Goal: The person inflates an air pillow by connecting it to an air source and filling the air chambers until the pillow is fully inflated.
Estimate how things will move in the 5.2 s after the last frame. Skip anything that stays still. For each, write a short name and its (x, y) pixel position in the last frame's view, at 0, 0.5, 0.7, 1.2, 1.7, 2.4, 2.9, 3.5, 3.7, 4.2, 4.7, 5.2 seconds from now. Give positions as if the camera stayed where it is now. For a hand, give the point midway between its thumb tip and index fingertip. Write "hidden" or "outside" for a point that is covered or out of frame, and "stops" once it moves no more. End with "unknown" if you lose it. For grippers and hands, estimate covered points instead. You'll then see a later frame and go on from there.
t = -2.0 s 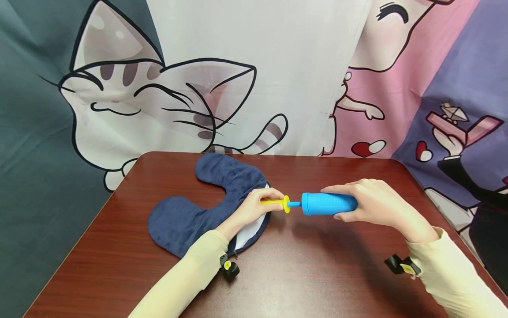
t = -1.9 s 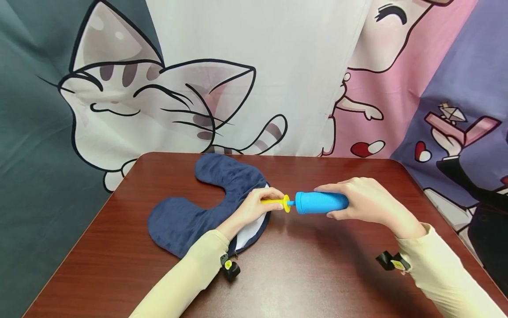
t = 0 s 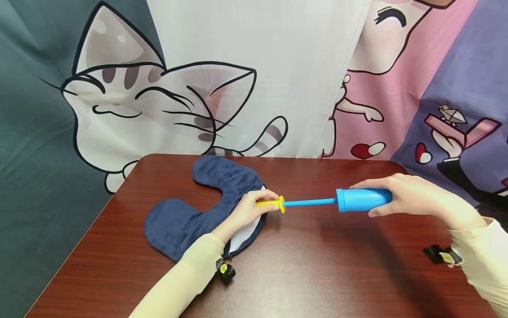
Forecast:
blue hand air pump with yellow nozzle: (352, 200) (344, 200) (332, 202) (309, 203) (294, 206) (319, 205) (346, 200) (345, 203) (337, 204) (314, 204) (296, 205) (296, 206)
right hand: (360, 205) (352, 205) (340, 204) (317, 205) (301, 208) (327, 209) (354, 204) (352, 206) (344, 206) (322, 206) (302, 206) (302, 208)

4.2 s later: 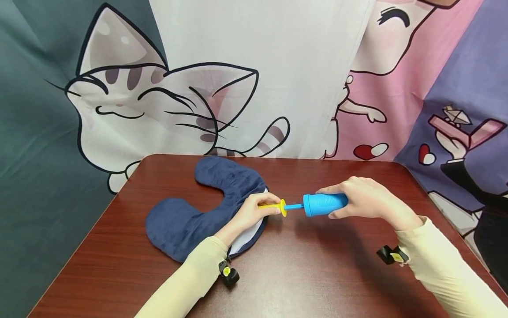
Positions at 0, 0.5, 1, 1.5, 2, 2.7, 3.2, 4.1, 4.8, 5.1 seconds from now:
blue hand air pump with yellow nozzle: (316, 205) (298, 206) (298, 207) (305, 207) (329, 204) (355, 201) (335, 205) (296, 206) (305, 207) (318, 205)
right hand: (324, 207) (304, 208) (304, 209) (311, 209) (336, 208) (362, 205) (340, 207) (302, 209) (311, 209) (324, 208)

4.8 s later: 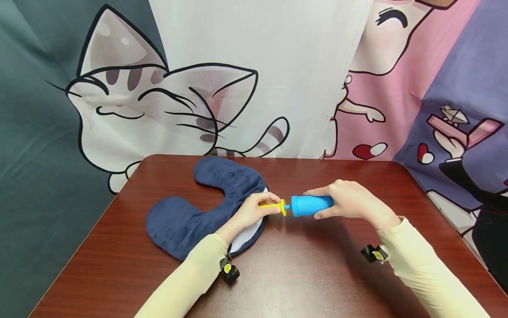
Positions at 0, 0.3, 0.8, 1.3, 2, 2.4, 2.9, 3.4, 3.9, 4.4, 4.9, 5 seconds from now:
blue hand air pump with yellow nozzle: (305, 206) (317, 204) (340, 201) (354, 199) (326, 202) (307, 204) (294, 205) (307, 204) (329, 202) (337, 202) (337, 202) (333, 204)
right hand: (310, 208) (324, 207) (346, 204) (360, 202) (331, 204) (312, 205) (300, 207) (312, 206) (334, 205) (342, 206) (341, 205) (338, 206)

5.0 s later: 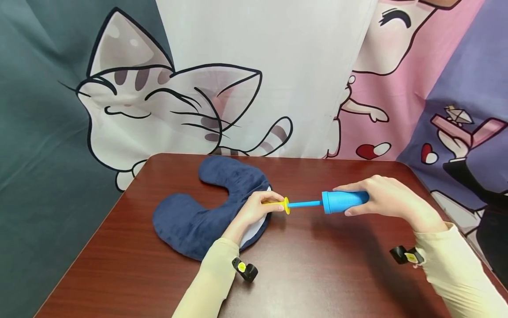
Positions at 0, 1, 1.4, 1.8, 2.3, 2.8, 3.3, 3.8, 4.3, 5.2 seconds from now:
blue hand air pump with yellow nozzle: (336, 202) (297, 203) (305, 203) (326, 201) (352, 196) (350, 197) (325, 200) (301, 202) (298, 203) (332, 206)
right hand: (340, 205) (302, 205) (311, 205) (333, 204) (360, 199) (357, 200) (333, 202) (308, 205) (305, 205) (338, 210)

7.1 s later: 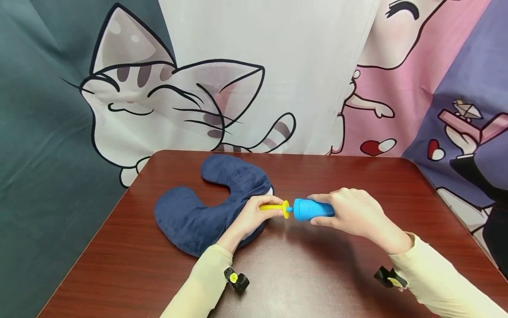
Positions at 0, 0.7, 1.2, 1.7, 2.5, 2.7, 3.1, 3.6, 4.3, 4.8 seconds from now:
blue hand air pump with yellow nozzle: (306, 209) (299, 208) (311, 207) (343, 206) (351, 204) (335, 203) (313, 201) (299, 203) (323, 205) (351, 205)
right hand: (310, 213) (310, 214) (322, 213) (356, 213) (360, 209) (345, 208) (323, 205) (309, 206) (332, 208) (362, 210)

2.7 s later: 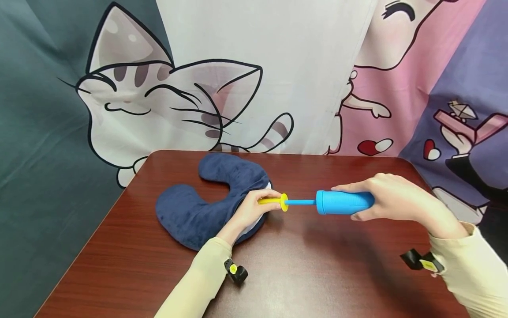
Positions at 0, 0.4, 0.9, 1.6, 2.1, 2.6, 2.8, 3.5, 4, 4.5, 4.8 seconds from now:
blue hand air pump with yellow nozzle: (333, 202) (311, 201) (297, 202) (320, 204) (349, 204) (363, 204) (352, 207) (313, 204) (298, 204) (303, 204) (319, 205)
right hand: (343, 207) (320, 204) (307, 206) (330, 208) (359, 209) (374, 208) (361, 211) (320, 208) (307, 208) (314, 208) (330, 209)

